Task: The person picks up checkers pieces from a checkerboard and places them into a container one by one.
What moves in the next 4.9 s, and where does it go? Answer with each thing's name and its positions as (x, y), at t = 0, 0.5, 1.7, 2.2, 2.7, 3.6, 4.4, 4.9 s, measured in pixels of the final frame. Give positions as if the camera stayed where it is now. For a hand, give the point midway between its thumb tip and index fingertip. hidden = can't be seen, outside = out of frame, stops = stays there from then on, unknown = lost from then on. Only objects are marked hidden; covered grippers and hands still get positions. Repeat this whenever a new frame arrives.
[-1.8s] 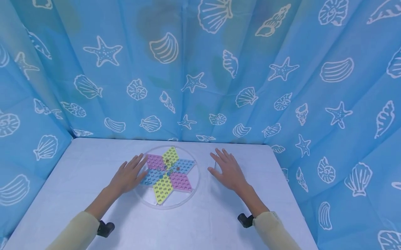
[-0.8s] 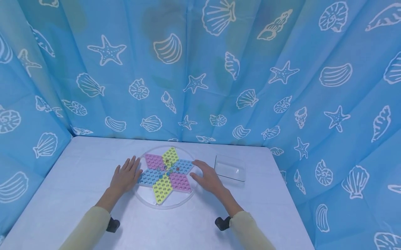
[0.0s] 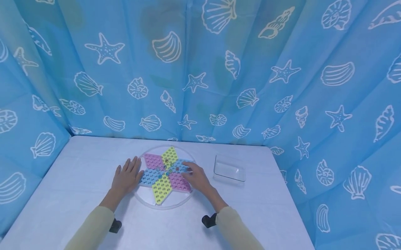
red checkers marble: (177, 169) (177, 169) (177, 168) (178, 169) (189, 162) (215, 158) (220, 160) (218, 163)
right hand: (186, 167) (183, 167) (181, 166) (182, 166) (193, 160) (218, 155) (223, 158) (220, 160)

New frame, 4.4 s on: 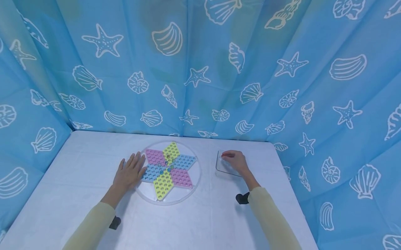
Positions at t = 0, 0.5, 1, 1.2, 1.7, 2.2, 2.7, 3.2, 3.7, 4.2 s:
right hand: (225, 155) (223, 157) (222, 159) (222, 159) (222, 158) (223, 152) (213, 152) (199, 154) (187, 158) (183, 158)

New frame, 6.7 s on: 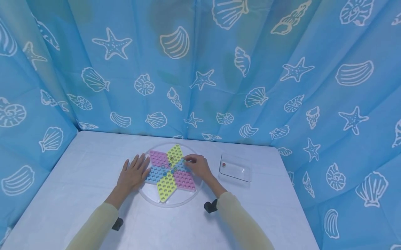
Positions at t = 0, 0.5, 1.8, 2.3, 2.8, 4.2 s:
green checkers marble: (185, 160) (191, 157) (215, 156) (222, 161) (224, 163) (222, 168)
right hand: (188, 159) (194, 156) (218, 154) (224, 159) (227, 161) (224, 168)

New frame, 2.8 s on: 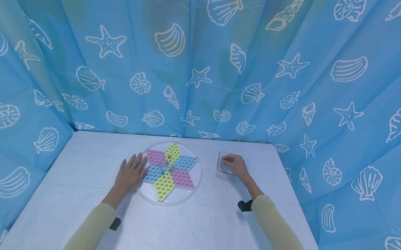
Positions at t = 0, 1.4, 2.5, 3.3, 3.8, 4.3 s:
right hand: (224, 159) (222, 166) (225, 157) (210, 156) (199, 160) (190, 161)

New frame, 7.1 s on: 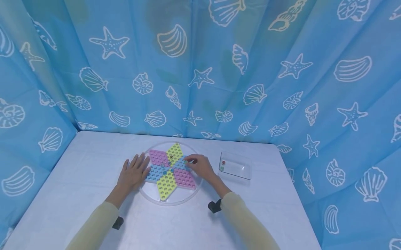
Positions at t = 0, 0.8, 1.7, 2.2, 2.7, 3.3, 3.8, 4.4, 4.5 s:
yellow checkers marble: (185, 161) (204, 156) (222, 157) (227, 160) (226, 163) (226, 166) (226, 166) (226, 166) hidden
right hand: (189, 160) (207, 155) (224, 155) (229, 158) (229, 161) (229, 164) (228, 166) (229, 164) (228, 162)

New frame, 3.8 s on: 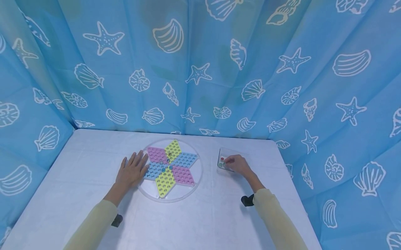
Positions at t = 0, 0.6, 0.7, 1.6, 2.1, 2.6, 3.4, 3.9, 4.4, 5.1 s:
right hand: (227, 162) (227, 160) (227, 159) (214, 152) (201, 155) (190, 162) (179, 164) (176, 166) stops

